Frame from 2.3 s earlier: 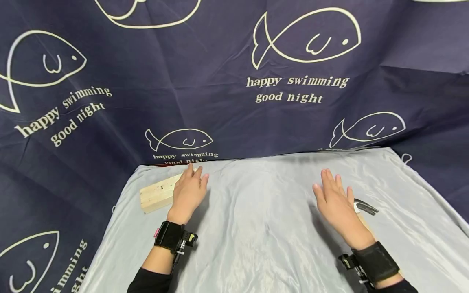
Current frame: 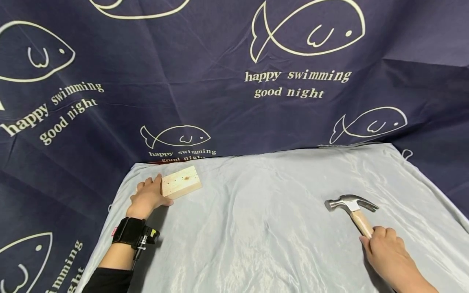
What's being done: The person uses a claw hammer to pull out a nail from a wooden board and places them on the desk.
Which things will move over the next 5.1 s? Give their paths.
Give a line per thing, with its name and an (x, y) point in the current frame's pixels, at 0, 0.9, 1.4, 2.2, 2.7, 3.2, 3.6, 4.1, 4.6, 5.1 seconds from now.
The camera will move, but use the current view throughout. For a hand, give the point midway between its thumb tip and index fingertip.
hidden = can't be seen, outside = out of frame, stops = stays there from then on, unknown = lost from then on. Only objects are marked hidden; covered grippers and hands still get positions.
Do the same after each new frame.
wooden board: (171, 187) (171, 187) (171, 186) (174, 187) (184, 188) (189, 191) (190, 192) (202, 196) (213, 197) (235, 200)
claw hammer with wooden handle: (366, 229) (367, 228) (366, 226) (360, 224) (354, 221) (347, 220) (344, 220) (341, 219) (331, 217) (328, 216)
small metal nail: hidden hidden hidden hidden hidden hidden (181, 192) (192, 196) (204, 197) (224, 199)
left hand: (160, 190) (161, 192) (162, 194) (167, 194) (177, 194) (181, 200) (181, 205) (192, 206) (204, 207) (225, 208)
right hand: (371, 238) (367, 230) (364, 228) (357, 224) (351, 223) (342, 221) (336, 219) (332, 218) (324, 215) (320, 214)

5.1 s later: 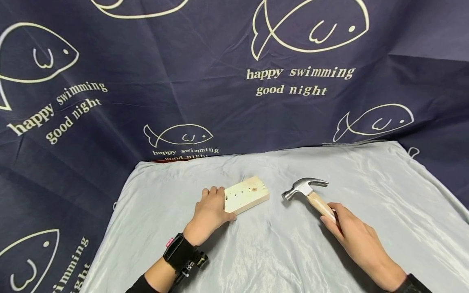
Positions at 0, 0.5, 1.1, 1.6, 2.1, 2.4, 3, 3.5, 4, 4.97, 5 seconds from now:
wooden board: (237, 199) (249, 197) (261, 198) stops
claw hammer with wooden handle: (329, 215) (326, 214) (318, 214) (311, 219) (306, 219) (307, 218) (311, 208) (307, 189) (312, 191) (321, 187) (321, 187)
small metal nail: (226, 198) (240, 195) (253, 197) stops
left hand: (227, 206) (241, 204) (253, 207) (253, 182) (263, 186) (260, 186) (255, 183) (244, 176) (244, 179) (255, 188) (255, 188)
right hand: (323, 213) (319, 213) (310, 213) (299, 217) (287, 216) (285, 215) (290, 205) (299, 215) (319, 184) (344, 175) (344, 174)

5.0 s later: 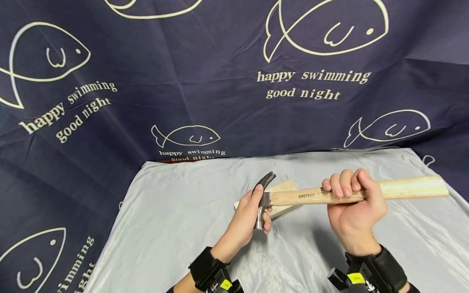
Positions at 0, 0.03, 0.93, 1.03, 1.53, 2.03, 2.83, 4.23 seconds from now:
claw hammer with wooden handle: (333, 195) (333, 195) (326, 189) (326, 189) (325, 187) (316, 187) (296, 176) (261, 171)
left hand: (264, 193) (264, 193) (256, 194) (257, 195) (255, 191) (250, 198) (248, 206) (247, 211)
right hand: (359, 183) (359, 182) (378, 169) (377, 170) (374, 158) (346, 143) (303, 125) (240, 121)

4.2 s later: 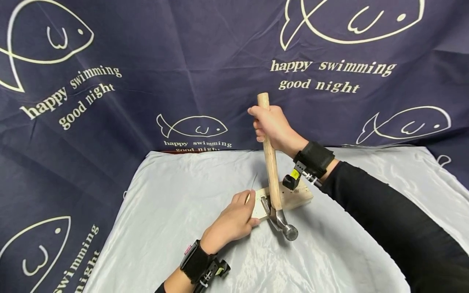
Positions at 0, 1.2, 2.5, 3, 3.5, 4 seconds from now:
right hand: (251, 114) (240, 112) (244, 111) (254, 111) (253, 112) (257, 113)

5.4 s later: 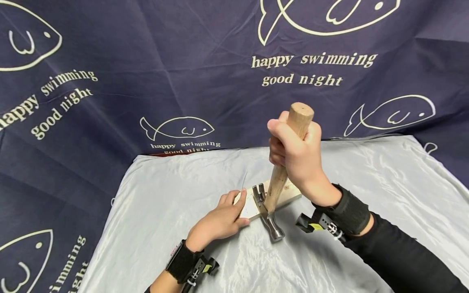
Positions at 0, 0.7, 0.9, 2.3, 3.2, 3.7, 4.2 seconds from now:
claw hammer with wooden handle: (280, 174) (285, 181) (286, 182) (302, 190) (314, 195) (319, 198) (315, 202)
left hand: (245, 206) (245, 207) (245, 206) (256, 205) (236, 196) (220, 209) (219, 214)
right hand: (274, 132) (283, 144) (285, 142) (311, 146) (318, 151) (323, 155) (319, 159)

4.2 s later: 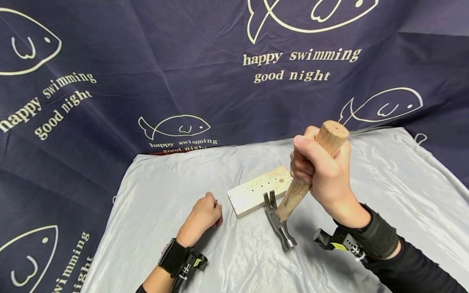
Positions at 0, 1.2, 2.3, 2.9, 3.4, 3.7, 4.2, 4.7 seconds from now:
claw hammer with wooden handle: (299, 188) (300, 184) (290, 186) (286, 189) (280, 189) (276, 191) (280, 187) (284, 181)
left hand: (216, 208) (217, 203) (256, 198) (258, 196) (253, 195) (249, 194) (240, 190) (253, 201)
right hand: (303, 148) (313, 147) (307, 151) (302, 155) (301, 158) (299, 160) (311, 160) (319, 158)

